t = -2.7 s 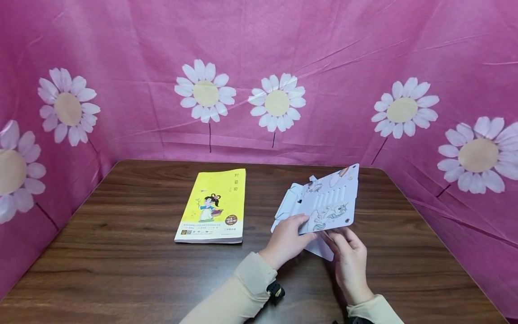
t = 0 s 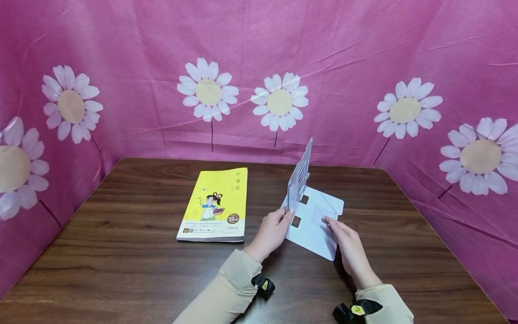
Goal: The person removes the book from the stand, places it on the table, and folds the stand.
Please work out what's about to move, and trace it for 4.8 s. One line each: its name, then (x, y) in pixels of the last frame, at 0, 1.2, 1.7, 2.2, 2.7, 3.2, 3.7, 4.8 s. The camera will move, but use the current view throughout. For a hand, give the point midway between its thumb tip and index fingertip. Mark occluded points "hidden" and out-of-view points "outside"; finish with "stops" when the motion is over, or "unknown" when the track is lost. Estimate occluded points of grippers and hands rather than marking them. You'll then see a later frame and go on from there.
white folding book stand with unicorn print: (307, 206) (307, 207) (306, 206) (309, 206) (313, 205) (320, 207) (322, 209) (325, 218)
left hand: (300, 215) (300, 213) (301, 210) (306, 211) (313, 216) (320, 225) (321, 232) (324, 243)
right hand: (333, 221) (318, 231) (320, 219) (327, 209) (342, 200) (358, 196) (365, 199) (372, 220)

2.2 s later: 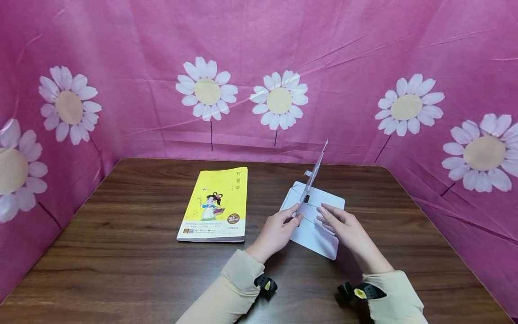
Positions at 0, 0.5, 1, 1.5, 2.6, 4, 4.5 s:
white folding book stand with unicorn print: (310, 205) (314, 204) (321, 206) (323, 208) (326, 217) (325, 222) (324, 222)
left hand: (307, 210) (313, 216) (321, 224) (322, 231) (325, 242) (325, 246) (314, 229)
right hand: (328, 208) (343, 199) (359, 195) (367, 198) (374, 219) (368, 236) (368, 236)

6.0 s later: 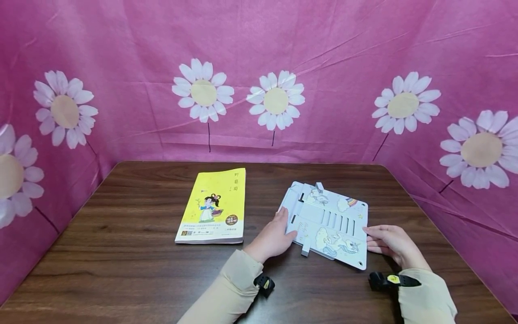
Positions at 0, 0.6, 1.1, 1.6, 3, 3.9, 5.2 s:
left hand: (296, 222) (298, 225) (299, 230) (300, 231) (258, 183) (276, 204) (287, 226)
right hand: (371, 235) (371, 234) (371, 234) (371, 234) (386, 189) (379, 204) (360, 205)

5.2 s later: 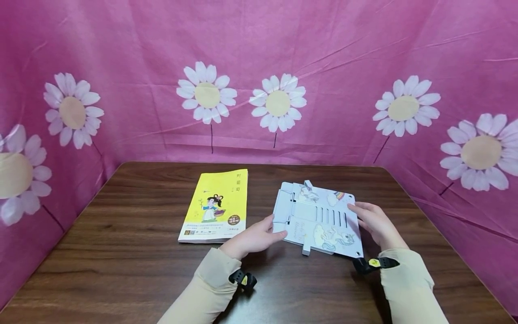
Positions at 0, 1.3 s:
white folding book stand with unicorn print: (319, 218) (310, 210)
left hand: (289, 226) (276, 207)
right hand: (361, 206) (347, 188)

